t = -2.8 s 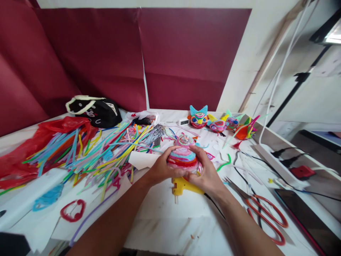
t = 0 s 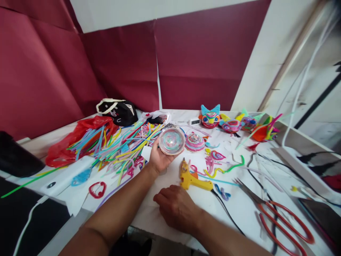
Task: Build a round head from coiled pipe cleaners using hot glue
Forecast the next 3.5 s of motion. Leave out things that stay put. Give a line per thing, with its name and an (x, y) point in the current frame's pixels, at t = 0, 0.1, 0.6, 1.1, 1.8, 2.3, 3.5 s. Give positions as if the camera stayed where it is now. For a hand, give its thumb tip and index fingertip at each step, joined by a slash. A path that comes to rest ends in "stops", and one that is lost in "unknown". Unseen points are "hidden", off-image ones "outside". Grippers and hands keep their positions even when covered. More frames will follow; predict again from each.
red, blue and pink coiled pipe cleaner dome: (172, 141) (172, 141) (186, 130) (199, 135) (190, 127) (183, 135) (174, 137)
left hand: (160, 137)/(172, 135) (161, 136)/(171, 133) (190, 140)/(181, 122) (201, 146)/(200, 128) (193, 136)/(188, 119) (187, 143)/(181, 125) (177, 143)/(170, 128)
right hand: (163, 204)/(159, 207) (165, 200)/(161, 203) (163, 200)/(161, 201) (164, 196)/(163, 196) (163, 196)/(163, 197) (170, 184)/(163, 185) (165, 191)/(159, 189)

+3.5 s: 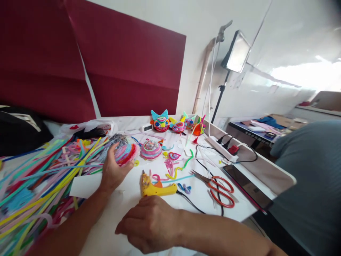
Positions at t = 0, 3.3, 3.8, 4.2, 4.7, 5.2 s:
pink teardrop pipe cleaner piece: (174, 156) (174, 156) (174, 156) (174, 156) (174, 157) (158, 147)

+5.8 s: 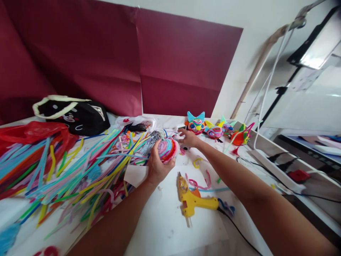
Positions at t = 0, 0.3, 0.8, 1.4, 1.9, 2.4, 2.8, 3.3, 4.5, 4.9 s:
red, blue and pink coiled pipe cleaner dome: (167, 150) (169, 150) (168, 150) (172, 152) (180, 158) (193, 161) (205, 158) (211, 155) (177, 162) (183, 174)
left hand: (172, 157)/(160, 140) (173, 158)/(162, 141) (173, 158)/(162, 141) (175, 161)/(167, 141) (182, 169)/(175, 146) (193, 176)/(189, 149) (208, 183)/(193, 141) (189, 157)/(181, 139) (189, 171)/(170, 146) (193, 188)/(174, 155)
right hand: (178, 141)/(177, 135) (188, 147)/(189, 144) (195, 152)/(189, 148) (188, 160)/(186, 160) (191, 165)/(193, 170) (211, 174)/(208, 175) (224, 176)/(218, 175) (230, 175)/(222, 169) (204, 194)/(201, 178) (204, 195)/(196, 185)

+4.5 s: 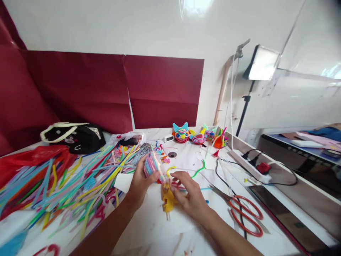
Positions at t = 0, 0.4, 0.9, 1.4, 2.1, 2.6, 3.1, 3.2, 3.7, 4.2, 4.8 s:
red, blue and pink coiled pipe cleaner dome: (153, 166) (158, 174) (162, 176) (162, 178) (165, 182) (164, 182) (165, 182) (165, 182) (164, 179) (159, 176) (157, 175)
left hand: (160, 170)/(151, 154) (166, 184)/(154, 161) (167, 188)/(156, 163) (168, 188)/(157, 164) (169, 198)/(162, 167) (170, 198)/(163, 168) (169, 197)/(164, 168) (169, 197)/(164, 168) (169, 195)/(162, 167) (163, 188)/(156, 163) (163, 184)/(155, 161)
right hand: (174, 188)/(170, 175) (172, 188)/(168, 181) (173, 187)/(170, 189) (169, 192)/(167, 192) (172, 191)/(169, 188) (171, 191)/(171, 192) (171, 190)/(170, 191) (171, 190)/(170, 189) (172, 187)/(174, 178) (180, 178)/(176, 181) (248, 211)/(242, 205)

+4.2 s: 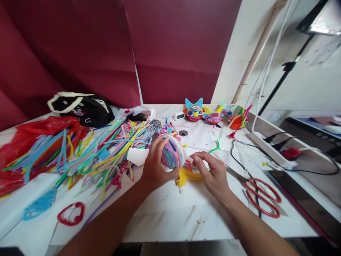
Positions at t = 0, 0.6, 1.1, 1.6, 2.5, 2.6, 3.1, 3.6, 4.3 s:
red-handled scissors: (250, 185) (250, 185) (247, 179) (229, 177) (180, 169) (180, 169) (182, 167) stops
right hand: (195, 157)/(191, 159) (262, 191)/(255, 185) (263, 191)/(251, 181) unknown

